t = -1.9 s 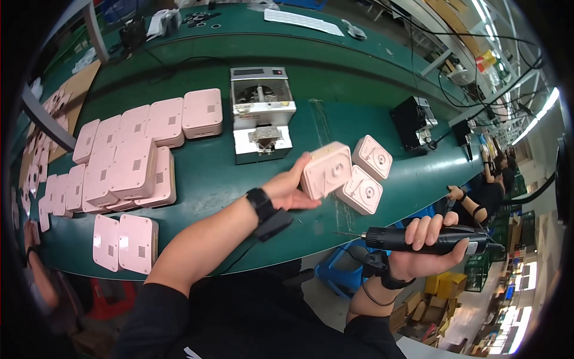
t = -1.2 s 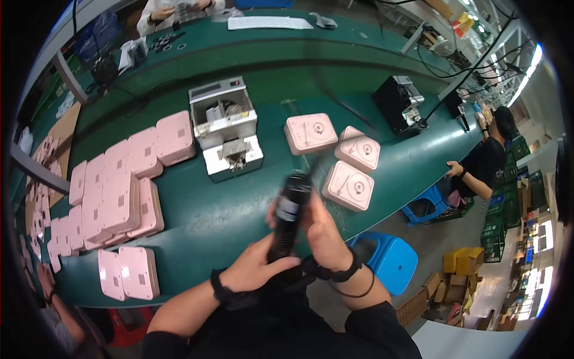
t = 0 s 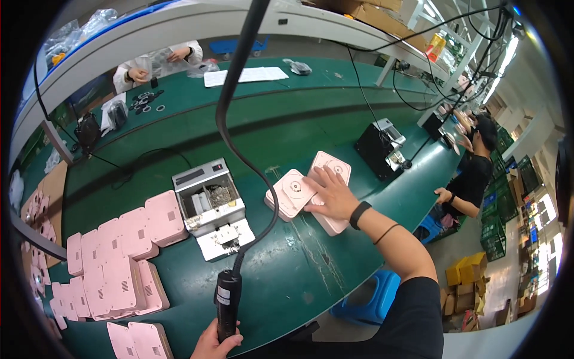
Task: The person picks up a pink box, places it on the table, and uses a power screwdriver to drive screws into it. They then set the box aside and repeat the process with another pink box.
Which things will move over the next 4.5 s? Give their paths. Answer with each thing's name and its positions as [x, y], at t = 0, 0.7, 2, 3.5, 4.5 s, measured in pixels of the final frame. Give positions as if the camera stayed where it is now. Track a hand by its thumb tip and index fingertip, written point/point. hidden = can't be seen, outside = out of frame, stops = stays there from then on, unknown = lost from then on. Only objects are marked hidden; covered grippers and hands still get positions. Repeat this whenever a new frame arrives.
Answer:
black power screwdriver: [228, 303] [226, 304] [248, 298] [289, 204] [257, 232]
pink box: [330, 171] [323, 131] [330, 202] hidden hidden
pink box: [330, 214] [305, 150] [287, 208] hidden hidden
pink box: [151, 342] [151, 342] [151, 342] [215, 313] [233, 287]
left hand: [241, 339]/[235, 324] [242, 332]/[235, 322] [253, 346]/[248, 333] [228, 333]/[203, 308] [239, 307]/[227, 275]
right hand: [309, 211]/[310, 176] [291, 126]/[303, 110] [241, 318]/[230, 302] [311, 174]/[293, 170] [235, 212]/[239, 206]

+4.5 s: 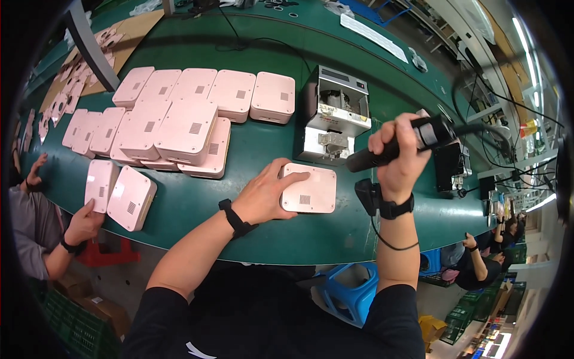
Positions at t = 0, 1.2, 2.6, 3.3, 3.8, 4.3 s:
black power screwdriver: [401, 144] [390, 121] [380, 145] [391, 144] [370, 146] [384, 140]
pink box: [309, 188] [316, 185] hidden [329, 187] [326, 187] [323, 192]
right hand: [398, 118]/[397, 117] [400, 105]/[396, 105] [382, 126]/[377, 125] [402, 122]/[393, 119] [371, 130]/[365, 126] [398, 120]/[385, 118]

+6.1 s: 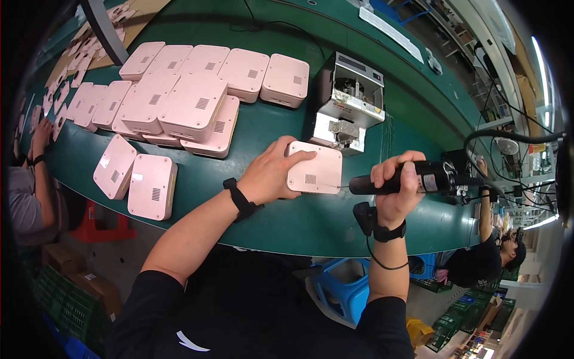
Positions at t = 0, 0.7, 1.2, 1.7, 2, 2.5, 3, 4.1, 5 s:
black power screwdriver: [404, 180] [424, 154] [407, 147] [386, 182] [384, 184] [410, 124] [386, 177] [440, 262] [412, 241]
pink box: [315, 168] [317, 166] [313, 168] [311, 168] [311, 165] [315, 168] [314, 167] [343, 212] [419, 190]
pink box: [152, 187] [152, 187] [152, 187] [152, 187] [152, 187] [152, 187] [152, 187] [152, 187] [163, 185]
left hand: [295, 191]/[313, 155] [296, 190]/[313, 155] [297, 191]/[313, 155] [298, 190]/[314, 155] [297, 190]/[314, 155] [301, 193]/[318, 157] [303, 191]/[319, 155] [327, 208]/[328, 183] [187, 200]/[164, 171]
right hand: [410, 162]/[403, 160] [439, 137]/[430, 130] [424, 126]/[411, 123] [395, 168]/[386, 159] [389, 172]/[382, 161] [425, 101]/[413, 101] [405, 164]/[389, 148] [475, 269]/[464, 251] [441, 238]/[429, 225]

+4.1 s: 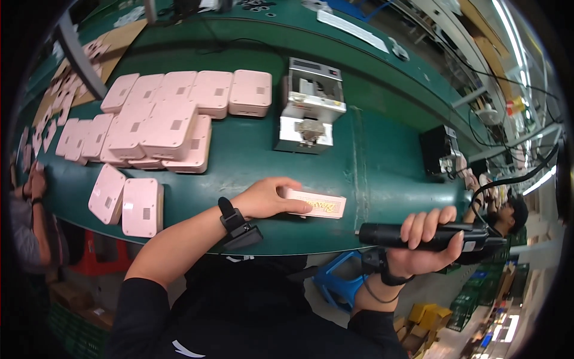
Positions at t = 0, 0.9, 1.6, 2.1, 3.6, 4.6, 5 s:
black power screwdriver: [423, 236] [393, 222] [371, 109] [361, 127] [342, 122] [366, 112] [353, 121]
pink box: [314, 204] [385, 169] stops
pink box: [143, 207] [151, 205] [273, 188] [275, 182] hidden [307, 177] [305, 175]
left hand: [304, 206]/[303, 183] [174, 217]/[149, 191] [270, 219]/[281, 179] [261, 209]/[277, 172] unknown
right hand: [463, 235]/[447, 220] [422, 213]/[407, 203] [376, 84]/[372, 87] [363, 105]/[359, 106] [339, 101]/[337, 102] [366, 87]/[360, 87] [360, 96]/[352, 97]

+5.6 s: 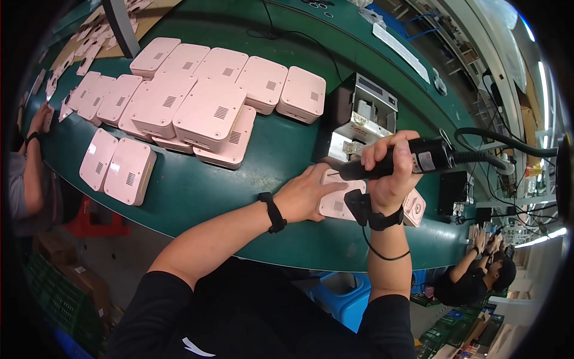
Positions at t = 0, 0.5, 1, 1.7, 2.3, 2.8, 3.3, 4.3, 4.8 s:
black power screwdriver: [396, 162] [423, 156] [412, 205] [428, 169] [404, 208] [387, 210] [419, 157] [376, 199] [357, 203]
pink box: [342, 195] [333, 196] [325, 188] [323, 187] [320, 185] [318, 183] [314, 184] [308, 185] [302, 183]
left hand: [319, 213]/[345, 186] [305, 213]/[330, 183] [295, 206]/[317, 174] stops
right hand: [408, 143]/[400, 140] [437, 139]/[428, 135] [423, 191]/[415, 185] [443, 153]/[434, 146] [414, 198]/[403, 184] [394, 204]/[386, 189] [434, 141]/[425, 136] [396, 191]/[380, 170] [365, 197]/[357, 177]

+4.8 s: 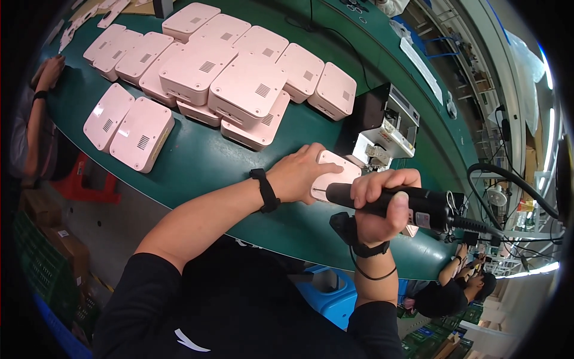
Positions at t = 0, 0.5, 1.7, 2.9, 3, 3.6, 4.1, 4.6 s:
black power screwdriver: [392, 202] [421, 323] [427, 231] [426, 193] [425, 194] [440, 166] [427, 171] [440, 183]
pink box: [335, 177] [387, 259] hidden [435, 238] stops
pink box: [142, 134] [142, 134] [234, 192] [339, 191] [339, 191] [344, 187] stops
left hand: [311, 196]/[340, 169] [376, 232]/[362, 248] [235, 221]/[247, 189] [313, 210]/[344, 181] [313, 210]/[344, 181] [322, 206]/[349, 178] stops
right hand: [403, 197]/[393, 180] [435, 343]/[434, 321] [445, 225]/[437, 215] [433, 178]/[428, 176] [432, 180]/[427, 178] [453, 153]/[447, 149] [434, 157]/[429, 154] [451, 165]/[445, 162]

